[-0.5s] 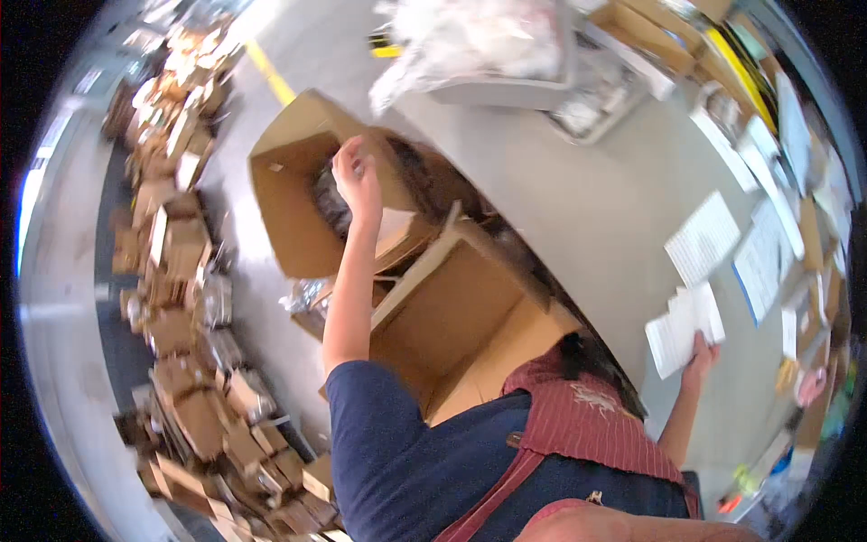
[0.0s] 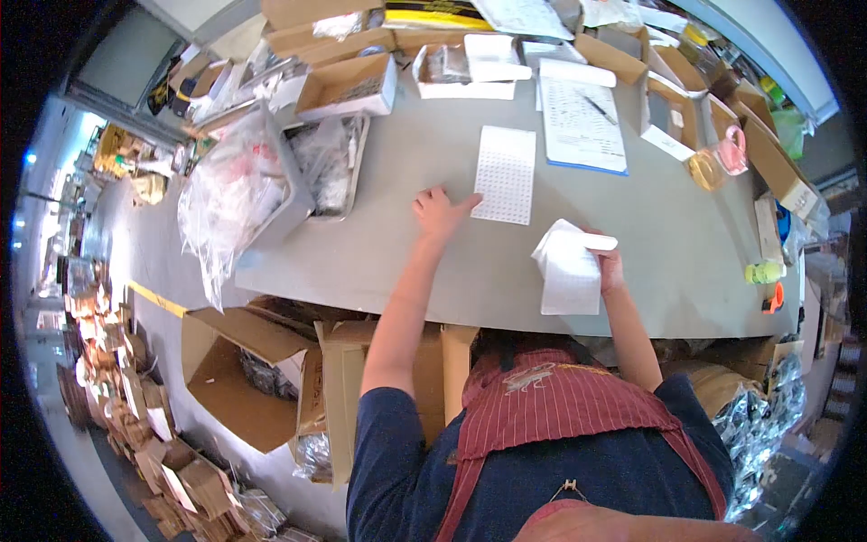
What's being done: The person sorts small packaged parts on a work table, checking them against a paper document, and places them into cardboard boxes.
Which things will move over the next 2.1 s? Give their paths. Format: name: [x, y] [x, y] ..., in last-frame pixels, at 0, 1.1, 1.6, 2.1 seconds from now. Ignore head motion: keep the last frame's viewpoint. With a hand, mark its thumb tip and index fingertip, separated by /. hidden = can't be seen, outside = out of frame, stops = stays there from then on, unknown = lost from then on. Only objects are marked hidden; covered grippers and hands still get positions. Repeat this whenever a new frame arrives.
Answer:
printed white label sheet: [505, 175] [522, 280] [476, 443] [450, 505]
bunch of white backing sheets: [570, 268] [635, 309] [540, 437] outside
left hand: [473, 204]/[444, 189] [520, 316]/[502, 304] [492, 446]/[487, 432] outside
right hand: [590, 248]/[581, 231] [677, 285]/[683, 300] [580, 426]/[580, 440] [441, 462]/[437, 459]

